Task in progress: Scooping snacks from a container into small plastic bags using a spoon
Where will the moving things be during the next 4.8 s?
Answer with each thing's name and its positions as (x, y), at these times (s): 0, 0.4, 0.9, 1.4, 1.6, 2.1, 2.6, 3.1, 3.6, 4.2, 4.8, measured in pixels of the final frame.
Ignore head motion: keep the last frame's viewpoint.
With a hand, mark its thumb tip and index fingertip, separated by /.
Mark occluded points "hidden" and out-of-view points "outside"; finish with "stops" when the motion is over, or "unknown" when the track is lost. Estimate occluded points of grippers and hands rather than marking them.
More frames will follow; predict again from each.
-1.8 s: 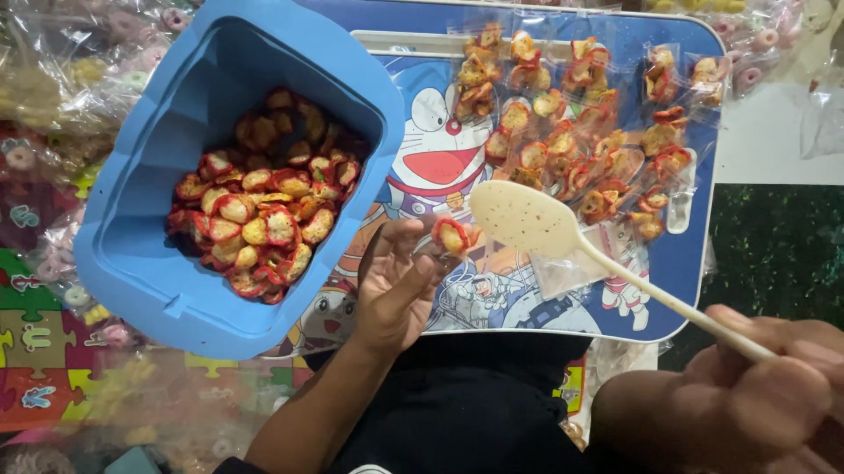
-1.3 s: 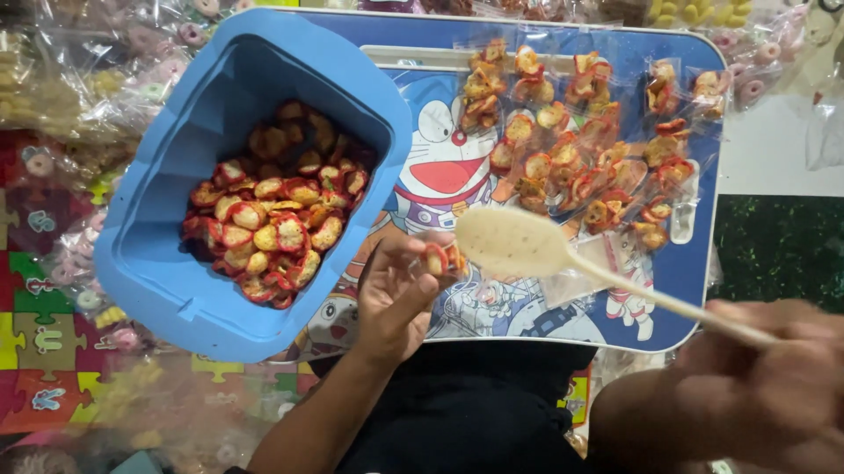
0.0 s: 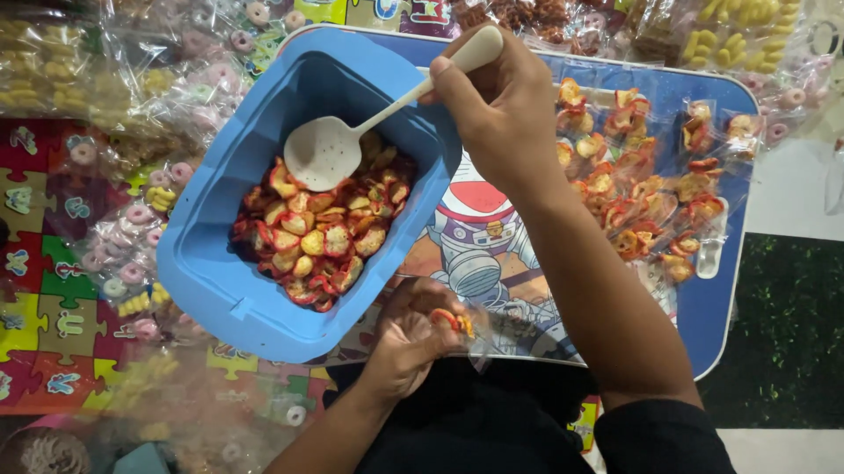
white plastic spoon: (380, 118) (370, 120) (376, 125) (383, 125) (385, 124) (376, 122) (512, 149) (625, 269) (609, 289) (651, 243) (375, 126)
small clear plastic bag: (456, 327) (457, 326) (458, 328) (458, 329) (455, 328) (456, 326) (453, 297) (470, 287) (472, 291) (480, 294) (457, 303)
left hand: (459, 338)/(439, 292) (467, 342)/(451, 315) (465, 339)/(443, 327) (471, 341)/(445, 322) (471, 341)/(439, 321) (472, 341)/(451, 311) (484, 313)/(471, 281) (504, 298)/(486, 249) (514, 312)/(503, 253) (507, 323)/(497, 272) (472, 313)/(469, 287)
right hand: (436, 65)/(440, 64) (425, 68)/(429, 69) (429, 71)/(435, 66) (417, 63)/(424, 64) (423, 57)/(431, 61) (419, 61)/(426, 62) (606, 83)/(609, 101) (769, 291)/(772, 301) (802, 323)/(773, 373) (818, 254)/(817, 273) (401, 99)/(411, 99)

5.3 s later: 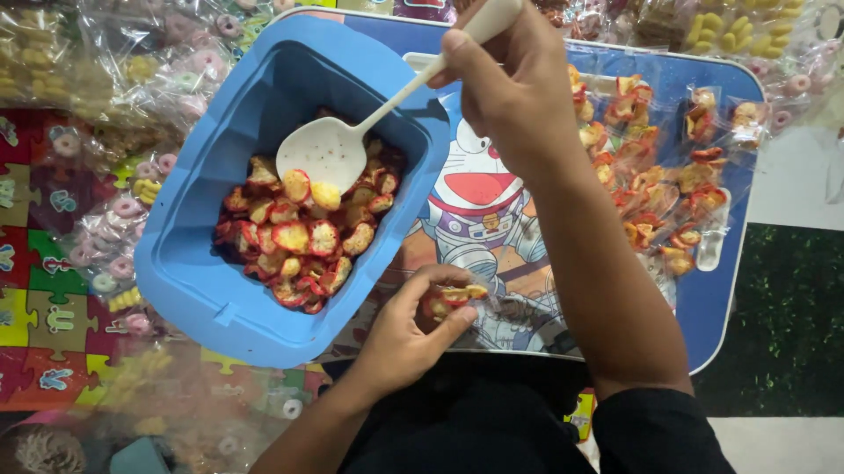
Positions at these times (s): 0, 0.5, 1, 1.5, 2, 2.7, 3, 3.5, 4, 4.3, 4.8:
white plastic spoon: (385, 109) (571, 169) (606, 220) (600, 215) (417, 124) (391, 145) stops
small clear plastic bag: (452, 300) (453, 285) (455, 272) (448, 270) (457, 287) (511, 282) (541, 286) (565, 276) (550, 261) (546, 253) (560, 258)
left hand: (471, 311)/(469, 280) (476, 299)/(455, 251) (478, 295)/(449, 235) (476, 286)/(449, 232) (477, 312)/(468, 257) (525, 314)/(506, 242) (520, 305)/(522, 258) (537, 273)/(538, 263) (547, 277)/(532, 237) (531, 258)/(523, 238) (537, 256)/(528, 237)
right hand: (448, 38)/(451, 41) (686, 104)/(692, 133) (736, 209)/(729, 226) (713, 198)/(712, 219) (473, 91)/(489, 89) (560, 281)/(563, 282) (593, 293)/(590, 291) (587, 314)/(593, 243) (566, 269)/(571, 259) (570, 258)/(571, 243) (555, 272)/(587, 224)

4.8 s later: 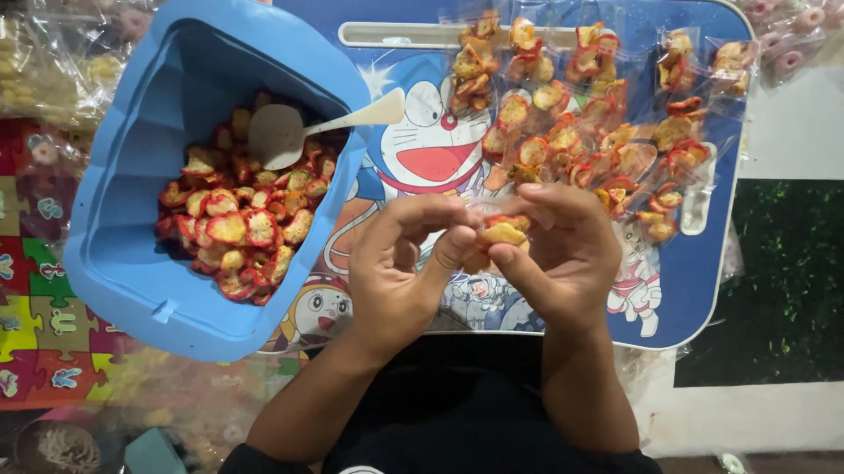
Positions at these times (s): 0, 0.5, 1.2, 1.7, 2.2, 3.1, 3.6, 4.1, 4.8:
small clear plastic bag: (498, 233) (518, 233) (499, 208) (489, 215) (484, 233) (462, 144) (477, 111) (459, 127) (459, 127)
small clear plastic bag: hidden hidden hidden hidden hidden hidden hidden (573, 261) (537, 305)
left hand: (468, 233)/(460, 213) (488, 256)/(476, 206) (458, 220)/(460, 211) (457, 218)/(458, 215) (457, 239)/(459, 234) (442, 126)/(443, 128) (468, 75)/(459, 62) (520, 196)/(509, 155) (530, 336)/(532, 309)
right hand: (498, 249)/(528, 195) (510, 250)/(550, 188) (514, 250)/(551, 163) (527, 209)/(529, 201) (523, 232)/(522, 229) (627, 278)/(607, 276) (695, 281)/(706, 272) (623, 248)/(652, 239) (551, 314)/(558, 314)

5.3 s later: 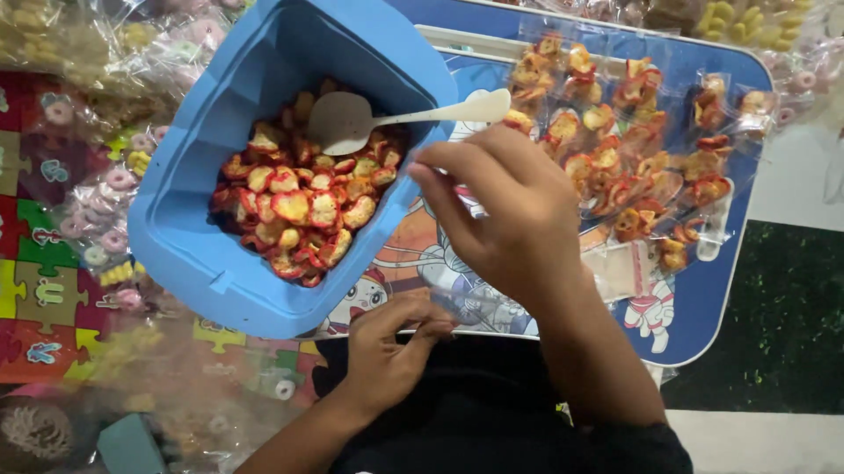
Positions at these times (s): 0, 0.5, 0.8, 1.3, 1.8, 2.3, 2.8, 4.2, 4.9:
small clear plastic bag: (455, 313) (442, 304) (445, 298) (461, 306) (508, 306) (501, 270) (519, 266) (538, 266) (483, 255)
left hand: (448, 319)/(447, 326) (434, 312)/(430, 314) (437, 308)/(438, 296) (446, 307)/(444, 301) (478, 298)/(472, 299) (501, 280)/(491, 251) (496, 243)/(501, 253) (524, 254)/(519, 264) (513, 332)/(492, 215)
right hand: (414, 165)/(421, 165) (384, 141)/(376, 158) (375, 140)/(368, 158) (635, 414)/(569, 443) (592, 326)/(594, 257) (509, 265)/(519, 265) (599, 253)/(557, 245) (559, 321)/(534, 308) (518, 288)/(494, 275)

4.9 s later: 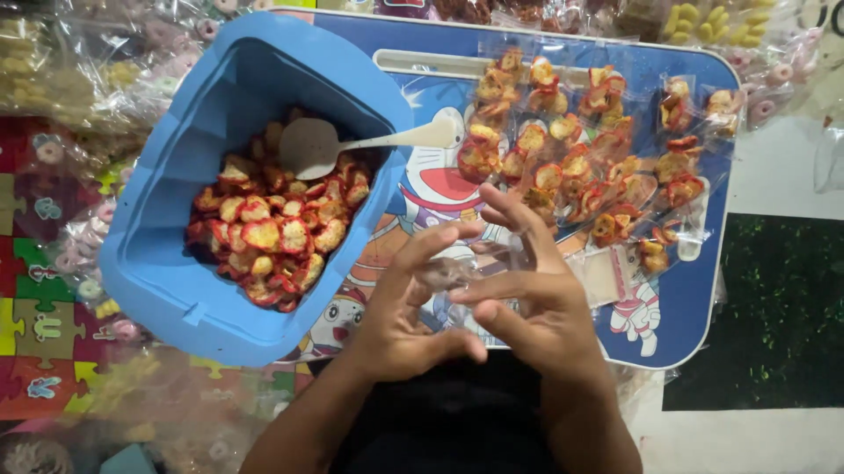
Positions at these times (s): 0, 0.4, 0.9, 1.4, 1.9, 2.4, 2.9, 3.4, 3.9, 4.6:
white plastic spoon: (364, 142) (364, 142) (320, 153) (343, 109) (356, 105) (350, 104) (352, 113) (353, 117) (562, 184) (636, 261)
small clear plastic bag: (455, 274) (406, 318) (419, 335) (442, 347) (444, 329) (442, 327) (443, 321) (446, 314) (437, 278) (450, 264)
left hand: (482, 353)/(452, 237) (410, 355)/(388, 301) (421, 360)/(398, 332) (424, 341)/(412, 318) (426, 335)/(425, 305) (435, 350)/(434, 302) (418, 329)/(434, 291) (421, 322)/(435, 286) (448, 297)/(438, 254) (455, 277)/(443, 240)
right hand: (480, 310)/(460, 297) (501, 218)/(495, 189) (321, 183)/(325, 197) (353, 58)/(365, 68) (401, 30)/(399, 39) (398, 50)/(401, 49) (394, 55)/(396, 74) (424, 45)/(418, 64) (691, 136)/(674, 162) (792, 304)/(769, 309)

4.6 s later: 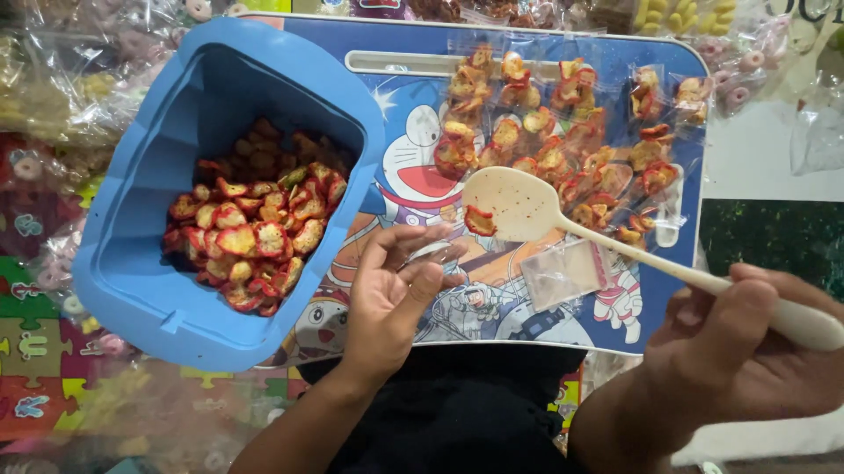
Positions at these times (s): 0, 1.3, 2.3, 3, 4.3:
white plastic spoon: (613, 245) (527, 163) (315, 97) (391, 108) (603, 281)
small clear plastic bag: (431, 257) (441, 302) (431, 327) (420, 298) (459, 284)
left hand: (436, 269)/(424, 234) (435, 329)/(413, 294) (428, 353)/(408, 317) (430, 317)/(401, 291) (466, 308)/(460, 252)
right hand: (759, 276)/(741, 284) (675, 202)/(671, 192) (326, 27)/(335, 33) (473, 16)/(467, 30) (751, 337)/(734, 331)

